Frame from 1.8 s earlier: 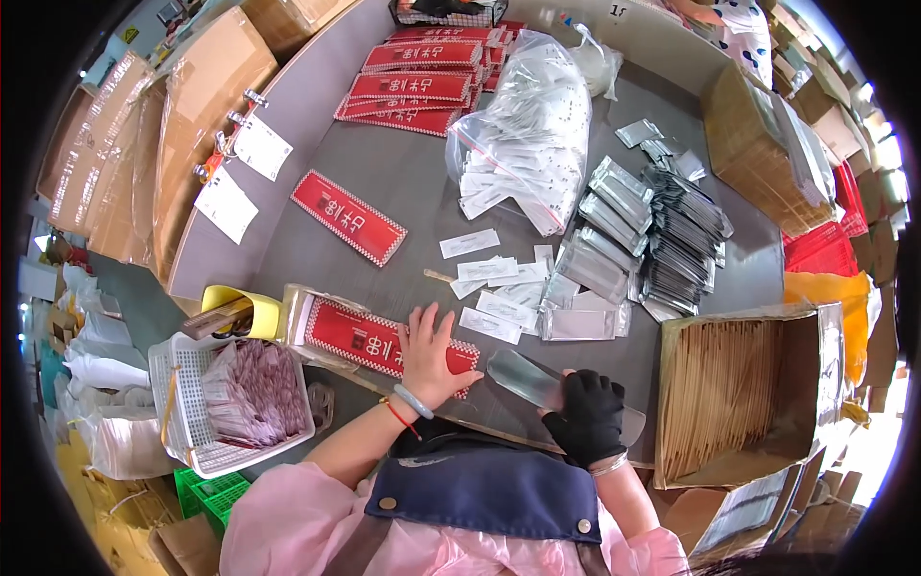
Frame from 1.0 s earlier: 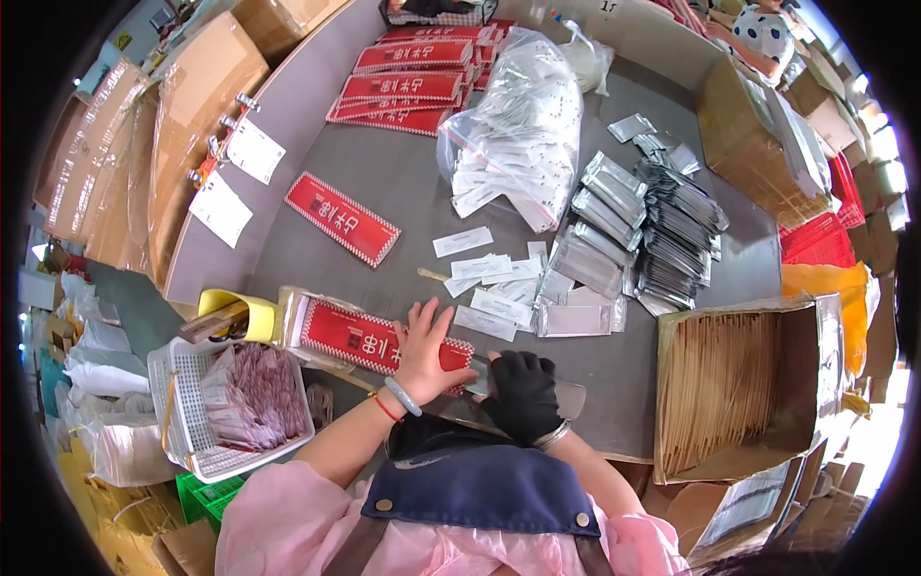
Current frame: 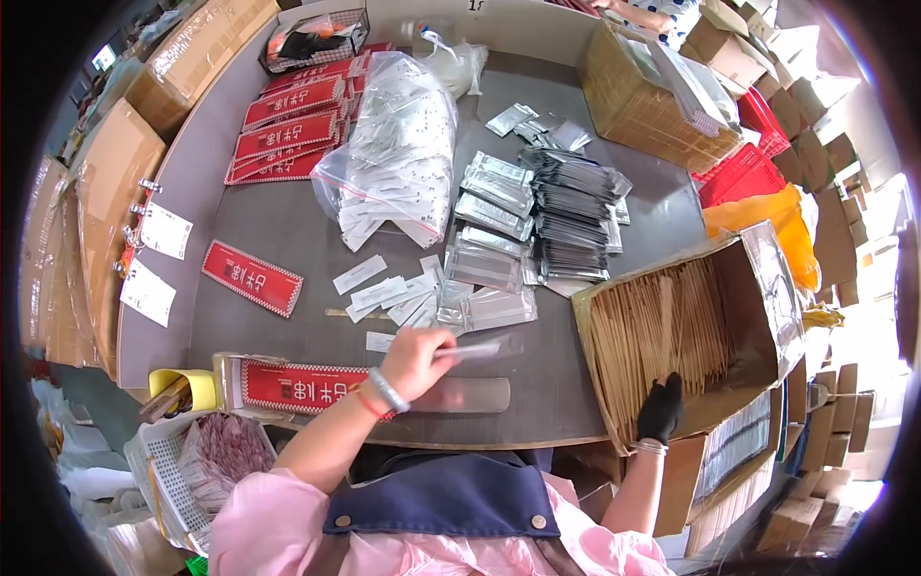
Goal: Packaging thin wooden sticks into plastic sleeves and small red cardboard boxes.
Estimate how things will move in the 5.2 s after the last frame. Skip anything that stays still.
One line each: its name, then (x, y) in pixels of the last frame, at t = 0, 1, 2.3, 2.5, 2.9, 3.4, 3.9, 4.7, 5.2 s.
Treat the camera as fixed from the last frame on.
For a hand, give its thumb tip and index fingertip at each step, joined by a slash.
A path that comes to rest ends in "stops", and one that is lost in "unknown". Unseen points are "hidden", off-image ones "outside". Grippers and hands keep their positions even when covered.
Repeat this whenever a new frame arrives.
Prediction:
curved metal guide scoop: (453, 395) (453, 395) (442, 404) (428, 394) (478, 396) stops
red printed sleeve: (317, 389) (339, 390) (251, 266) stops
red printed sleeve: hidden hidden (314, 389) (317, 385) (316, 387) (316, 387) (316, 387) (314, 390) (344, 388)
pair of wooden sticks: (666, 328) (467, 383) hidden hidden hidden hidden hidden hidden hidden
silver and white sachets: (475, 350) (469, 386) hidden hidden hidden hidden hidden hidden hidden
silver and white sachets: hidden hidden hidden hidden (422, 342) (475, 313) (470, 351) (458, 389) hidden
left hand: (454, 367)/(450, 356) (422, 415)/(424, 368) (401, 393)/(362, 344) (400, 381)/(378, 336) (409, 354)/(405, 346) (461, 339)/(469, 307) (451, 371)/(453, 352) (391, 418)/(391, 374) (428, 411)/(439, 369)
right hand: (657, 381)/(664, 373) (531, 376)/(528, 368) (463, 423)/(471, 383) (439, 410)/(447, 369) (642, 391)/(656, 382) (637, 389)/(645, 382) (648, 386)/(656, 378) (516, 401)/(510, 387) (447, 401)/(452, 380)

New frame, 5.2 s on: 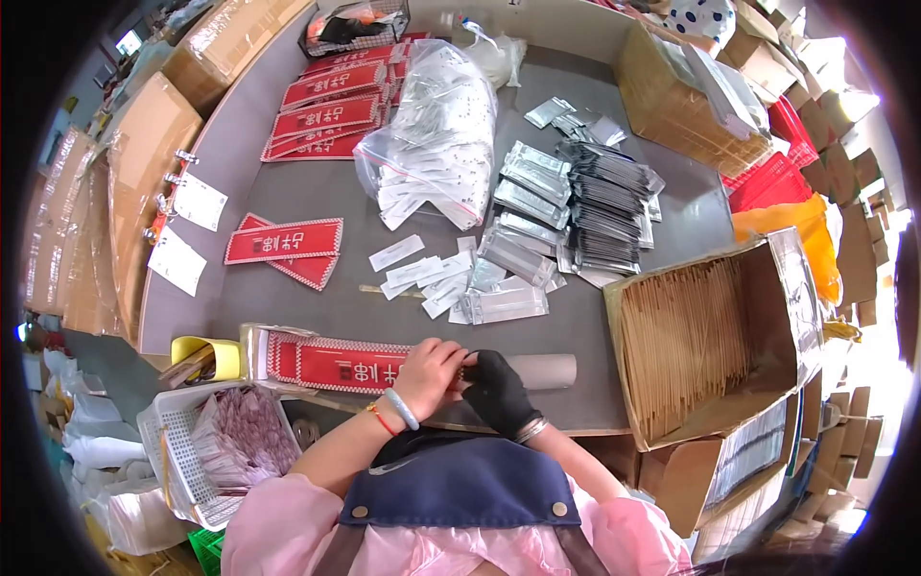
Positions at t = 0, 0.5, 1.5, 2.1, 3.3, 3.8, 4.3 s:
curved metal guide scoop: (525, 372) (531, 363) (471, 378) (486, 377) (486, 377) (500, 376) (519, 367)
red printed sleeve: (370, 367) (299, 283) (277, 256) (277, 256) (277, 256) (277, 256) hidden
red printed sleeve: hidden (346, 366) (346, 366) (346, 366) (358, 370) (362, 374) (273, 252)
silver and white sachets: hidden hidden (497, 305) (511, 305) (478, 376) hidden hidden
left hand: (451, 395)/(466, 352) (370, 315)/(375, 304) (440, 326)/(428, 290) (473, 321)/(468, 311) (444, 401)/(447, 354) (450, 390)/(459, 381) (436, 375)/(410, 323)
right hand: (471, 385)/(478, 365) (529, 386)/(546, 349) (502, 377)/(512, 344) (659, 385)/(666, 377) (527, 382)/(526, 372) (493, 402)/(496, 359) (517, 392)/(533, 354)

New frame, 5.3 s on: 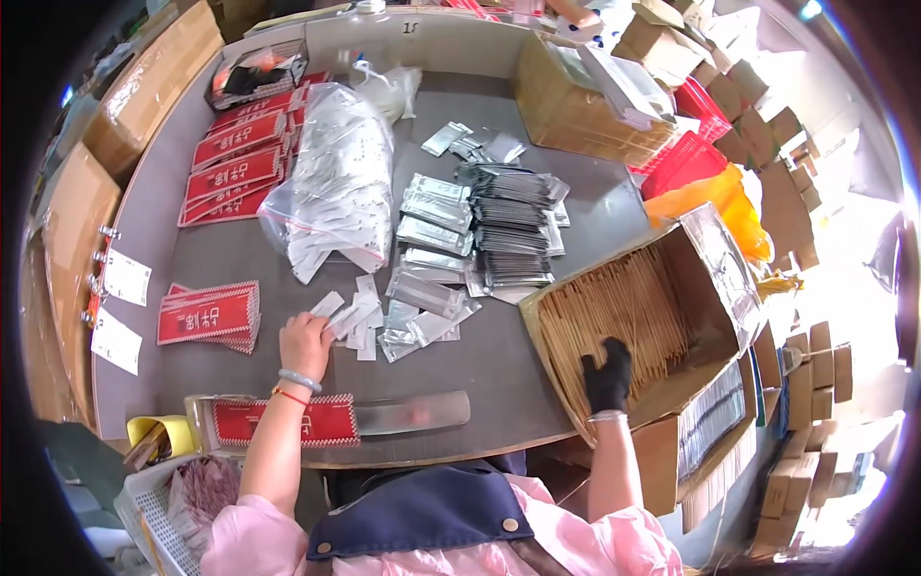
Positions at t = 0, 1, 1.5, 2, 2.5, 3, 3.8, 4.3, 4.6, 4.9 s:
curved metal guide scoop: (412, 413) (412, 413) (412, 413) (412, 413) (434, 400) (449, 398) (417, 412) stops
red printed sleeve: (283, 422) (283, 422) (283, 422) (298, 423) (308, 422) (199, 316) stops
pair of wooden sticks: hidden hidden (529, 348) (405, 406) hidden hidden hidden hidden hidden hidden
pair of wooden sticks: hidden hidden hidden hidden hidden hidden hidden hidden (620, 322) (438, 401)
silver and white sachets: hidden (425, 295) (420, 412) (406, 409) hidden hidden hidden hidden hidden hidden
silver and white sachets: hidden hidden (421, 286) (421, 286) (421, 286) (421, 286) (421, 286) (426, 287) (427, 313) (422, 410)
left hand: (322, 333)/(318, 320) (411, 306)/(417, 282) (399, 426)/(396, 403) (383, 438)/(377, 396) (390, 420)/(400, 402) (370, 416)/(324, 371) (365, 341)/(349, 317) (409, 298)/(406, 284) (409, 325)/(405, 312) (387, 432)/(378, 395)
right hand: (577, 356)/(596, 342) (601, 375)/(604, 372) (567, 374)/(566, 357) (446, 409)/(445, 403) (431, 424)/(426, 382) (444, 424)/(452, 386) (476, 392)/(485, 363) (604, 379)/(612, 375) (618, 375)/(621, 369) (501, 404)/(493, 391)

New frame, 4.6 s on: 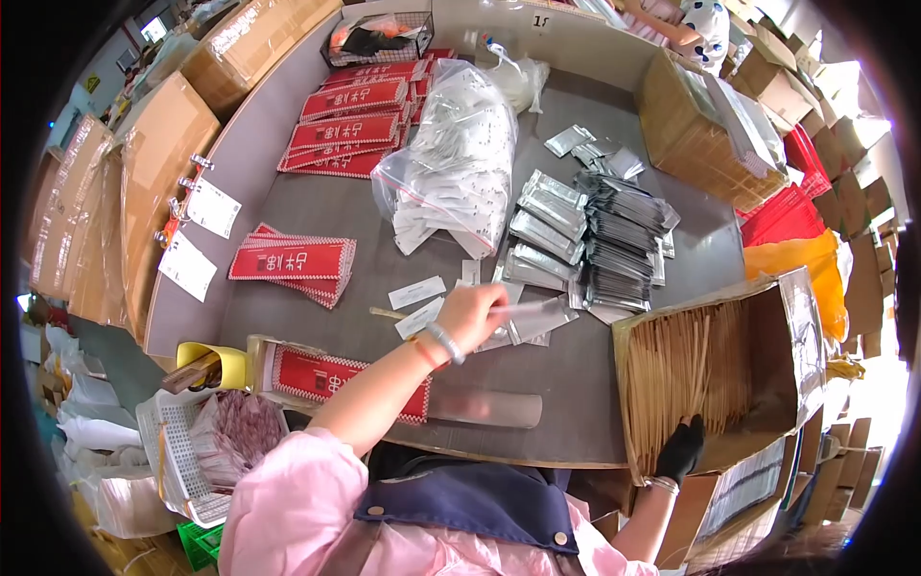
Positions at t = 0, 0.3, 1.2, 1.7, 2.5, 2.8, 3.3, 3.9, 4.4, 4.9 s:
curved metal guide scoop: (485, 408) (485, 408) (513, 400) (533, 409) (546, 412) stops
red printed sleeve: (348, 384) (354, 380) (383, 389) (359, 380) (357, 391) (377, 392) (380, 388) (342, 379) (305, 380) (305, 385)
pair of wooden sticks: (699, 369) (510, 401) hidden hidden hidden (466, 398) (497, 417) (486, 410) (445, 399) (449, 400)
silver and white sachets: (527, 312) (493, 405) hidden hidden hidden hidden hidden hidden hidden hidden
left hand: (505, 319)/(503, 305) (451, 418)/(455, 380) (460, 421)/(484, 389) (414, 409)/(429, 378) (406, 426)/(423, 382) (413, 424)/(442, 374) (424, 424)/(460, 379) (404, 420)/(440, 373) (374, 418)/(403, 364) (370, 423)/(396, 365)
right hand: (683, 421)/(686, 416) (570, 420)/(566, 405) (487, 424)/(497, 380) (486, 411)/(496, 381) (420, 408)/(425, 396) (482, 410)/(482, 404) (554, 433)/(546, 429) (559, 427)/(540, 425) (521, 410)/(509, 410) (522, 412)/(512, 405)

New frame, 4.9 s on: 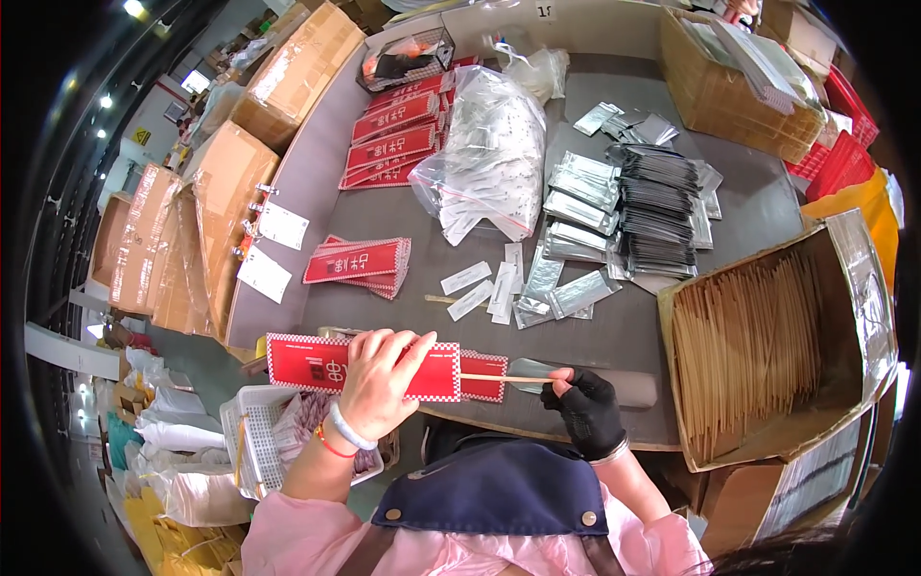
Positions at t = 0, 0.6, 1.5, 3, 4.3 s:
curved metal guide scoop: (583, 384) (583, 384) (579, 387) (524, 386) (524, 386)
red printed sleeve: (363, 366) (369, 369) (364, 303) (345, 314) (345, 314)
pair of wooden sticks: (497, 379) (497, 378) hidden (398, 324) (398, 324)
silver and white sachets: hidden hidden hidden (480, 298) (528, 385)
left hand: (411, 392)/(429, 336) (416, 396)/(433, 340) (436, 345)/(434, 302) (472, 313)/(470, 303) (494, 404)/(496, 362)
right hand: (557, 384)/(549, 378) (561, 386)/(557, 377) (591, 410)/(607, 374) (698, 378)/(712, 369) (583, 400)/(577, 385)

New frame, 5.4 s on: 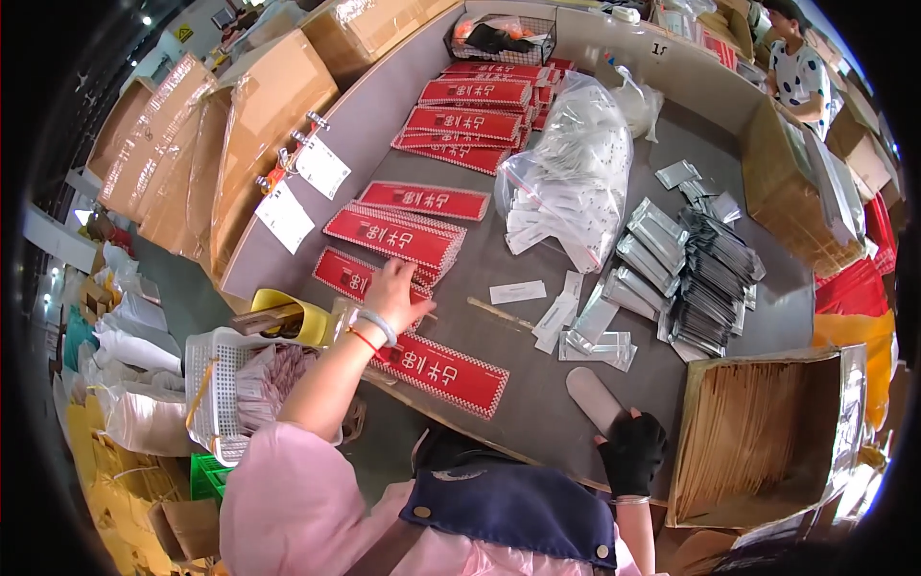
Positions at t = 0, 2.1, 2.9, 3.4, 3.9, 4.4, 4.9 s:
curved metal guide scoop: (604, 410) (619, 425) stops
red printed sleeve: (370, 284) (523, 374) (503, 352) (472, 340) (457, 354) (476, 358) (501, 350)
pair of wooden sticks: hidden hidden hidden (532, 387) (551, 409) (609, 428) (640, 458)
left hand: (424, 298)/(413, 261) (508, 380)/(551, 346) (489, 358)/(545, 342) (471, 344)/(518, 323) (460, 358)/(499, 333) (467, 365)/(515, 338) (485, 352)/(534, 332)
right hand: (602, 443)/(630, 414) (573, 452)/(584, 436) (553, 426)/(554, 419) (587, 427)/(579, 424) (615, 448)/(605, 448) (673, 476)/(664, 472) (686, 530)/(681, 525)

